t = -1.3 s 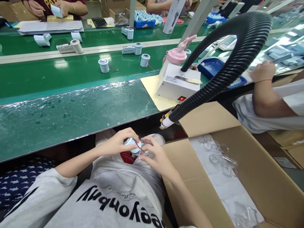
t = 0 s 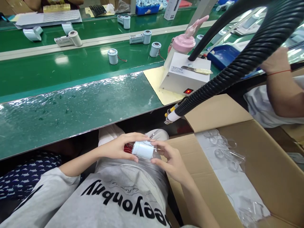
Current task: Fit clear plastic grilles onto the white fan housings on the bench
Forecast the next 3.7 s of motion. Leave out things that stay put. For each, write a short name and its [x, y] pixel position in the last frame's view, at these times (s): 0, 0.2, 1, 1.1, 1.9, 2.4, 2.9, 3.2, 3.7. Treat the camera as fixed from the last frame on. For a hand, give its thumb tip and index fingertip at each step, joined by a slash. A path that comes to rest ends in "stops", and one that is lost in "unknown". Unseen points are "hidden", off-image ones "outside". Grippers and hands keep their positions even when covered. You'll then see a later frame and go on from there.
white cylindrical fan housing: [143, 150] [143, 151] [143, 153] [144, 153] [156, 134] [157, 129] [156, 153] [155, 156] [153, 152]
clear plastic grille: [155, 153] [155, 153] [152, 157] [152, 157] [162, 140] [162, 134] [167, 159] [167, 160] [163, 157]
left hand: [139, 163]/[152, 140] [139, 164]/[152, 140] [137, 166]/[152, 142] [138, 167]/[152, 142] [156, 138]/[161, 124] [157, 135]/[160, 122] [146, 167]/[162, 139] [148, 165]/[165, 149] [151, 166]/[157, 141]
right hand: [149, 159]/[149, 145] [151, 157]/[150, 144] [156, 146]/[149, 149] [156, 145]/[150, 150] [163, 128]/[151, 135] [165, 124]/[155, 131] [171, 148]/[160, 151] [170, 145]/[156, 154] [156, 166]/[161, 152]

